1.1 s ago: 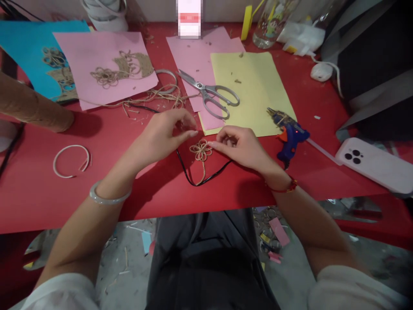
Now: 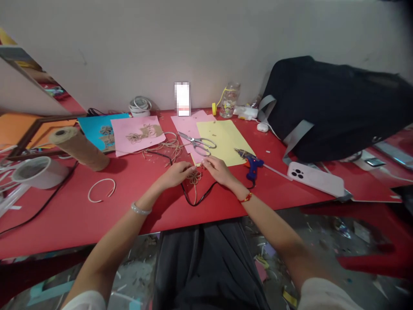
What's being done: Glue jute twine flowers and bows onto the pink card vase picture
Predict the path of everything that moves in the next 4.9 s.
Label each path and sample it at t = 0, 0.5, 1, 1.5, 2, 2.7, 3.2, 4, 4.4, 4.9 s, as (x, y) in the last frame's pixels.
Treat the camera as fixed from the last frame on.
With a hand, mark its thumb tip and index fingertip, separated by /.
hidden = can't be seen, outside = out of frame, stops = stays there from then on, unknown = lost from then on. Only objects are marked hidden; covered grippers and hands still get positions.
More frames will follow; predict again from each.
left hand: (197, 166)/(194, 173) (196, 167)/(192, 175) (196, 166)/(192, 175) (196, 166)/(193, 176) (197, 168)/(193, 177) (198, 179)/(196, 178) (195, 170)/(194, 175) (196, 174)/(195, 177) stops

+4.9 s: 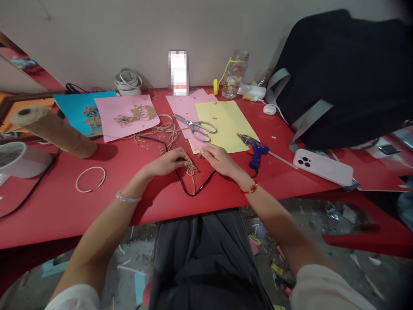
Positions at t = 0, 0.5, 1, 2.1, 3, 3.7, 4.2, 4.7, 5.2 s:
jute twine flower with stem: (191, 170) (191, 164) (193, 151) (231, 124) (188, 145) (184, 145) (189, 142) (189, 150) (182, 145)
left hand: (193, 163)/(191, 166) (192, 159)/(191, 162) (191, 146)/(192, 145) (186, 145)/(189, 142) (186, 138)/(189, 139) (185, 142)/(184, 141) (183, 135)/(185, 139) (191, 145)/(191, 148) (183, 138)/(182, 141)
right hand: (200, 150)/(200, 159) (200, 150)/(201, 159) (197, 155)/(192, 160) (225, 126)/(227, 129) (196, 142)/(197, 143) (191, 147)/(195, 144) (194, 144)/(195, 144) (190, 151)/(191, 152) (198, 132)/(200, 128)

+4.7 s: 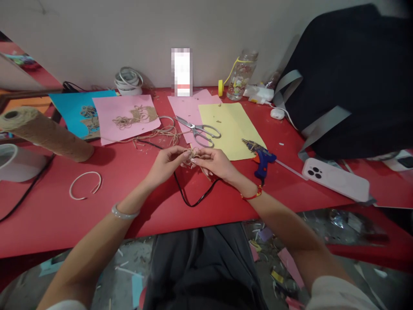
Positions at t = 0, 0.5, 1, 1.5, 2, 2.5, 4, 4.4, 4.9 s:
jute twine flower with stem: (190, 158) (184, 152) (180, 147) (179, 145) (177, 143) (179, 142) (181, 142) stops
grey metal scissors: (196, 130) (195, 129) (205, 130) (202, 151) (201, 151) (202, 150) stops
left hand: (193, 153)/(193, 155) (184, 144)/(183, 146) (177, 144)/(180, 143) (174, 142)/(178, 144) (171, 141)/(176, 144) (169, 138)/(175, 141) (164, 133)/(179, 140) stops
right hand: (191, 159)/(193, 159) (201, 136)/(203, 132) (211, 136)/(217, 129) (210, 157)/(213, 151) (207, 157)/(214, 152) (208, 156)/(216, 152) (206, 156)/(216, 151) (206, 157)/(219, 152) (207, 155)/(220, 152)

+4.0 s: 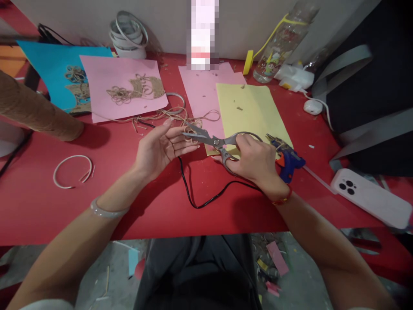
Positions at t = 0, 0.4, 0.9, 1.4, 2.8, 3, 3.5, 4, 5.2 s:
jute twine flower with stem: (194, 131) (195, 131) (196, 132) (199, 136) (182, 124) (182, 124) (182, 124) (183, 128) (185, 131)
grey metal scissors: (218, 143) (219, 143) (220, 142) (240, 118) (221, 144) (221, 145) (221, 145) (226, 141) (225, 142)
left hand: (172, 115)/(191, 129) (171, 114)/(190, 132) (170, 113)/(189, 133) (183, 121)/(194, 132) (185, 129)/(181, 123) (185, 129)/(181, 122) (184, 128)/(181, 122) (181, 124)/(180, 126) (183, 129)/(184, 130)
right hand: (221, 152)/(233, 146) (220, 152)/(237, 148) (222, 150)/(237, 148) (230, 137)/(245, 143) (222, 156)/(239, 160) (221, 157)/(237, 160) (221, 158)/(238, 161) (233, 150)/(243, 147) (231, 149)/(242, 149)

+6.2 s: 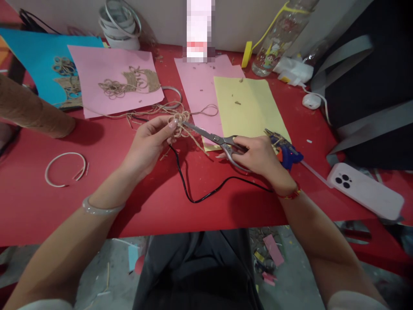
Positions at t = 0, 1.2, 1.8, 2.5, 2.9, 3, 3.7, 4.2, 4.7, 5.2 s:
jute twine flower with stem: (181, 126) (185, 128) (197, 123) (219, 120) (210, 125) (207, 128) (207, 135) (205, 148) stops
grey metal scissors: (219, 141) (231, 114) (226, 109) (226, 109) (226, 109) (226, 109) (226, 109) (226, 109) (224, 114) (240, 97)
loose tangled jute twine: (162, 109) (162, 109) (162, 109) (162, 109) (162, 109) (162, 109) (162, 109) (162, 109) (162, 109) (176, 115)
left hand: (181, 122)/(179, 124) (178, 119)/(184, 122) (194, 108)/(196, 110) (216, 114)/(215, 113) (204, 121)/(205, 120) (206, 122)/(206, 120) (209, 122)/(207, 122) (207, 136)/(203, 134) (196, 123)/(198, 125) (196, 110)/(196, 107)
right hand: (224, 150)/(235, 155) (233, 126)/(235, 124) (207, 114)/(206, 121) (238, 100)/(223, 119) (228, 112)/(223, 121) (219, 120)/(218, 122) (218, 137)/(214, 135) (224, 138)/(220, 128) (231, 128)/(230, 124) (238, 101)/(238, 112)

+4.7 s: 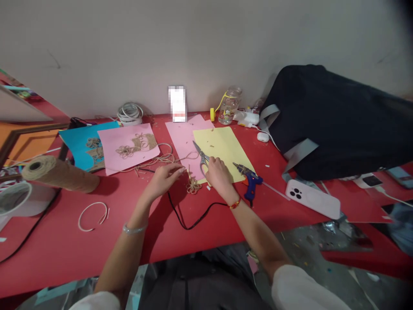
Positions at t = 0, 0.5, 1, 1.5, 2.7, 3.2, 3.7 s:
grey metal scissors: (203, 158) (209, 150) (212, 146) (215, 145) (221, 146) hidden hidden
loose tangled jute twine: (163, 159) (171, 161) (171, 165) (173, 164) (183, 157) (185, 155) (186, 152)
left hand: (183, 170)/(185, 170) (184, 158)/(184, 155) (174, 168)/(170, 169) (170, 176)/(169, 178) (177, 147)/(182, 143) (186, 148)/(187, 153) (185, 144)/(185, 152)
right hand: (210, 167)/(209, 164) (208, 154)/(211, 157) (225, 144)/(207, 163) (227, 142)/(208, 161) (205, 158)/(212, 161) unknown

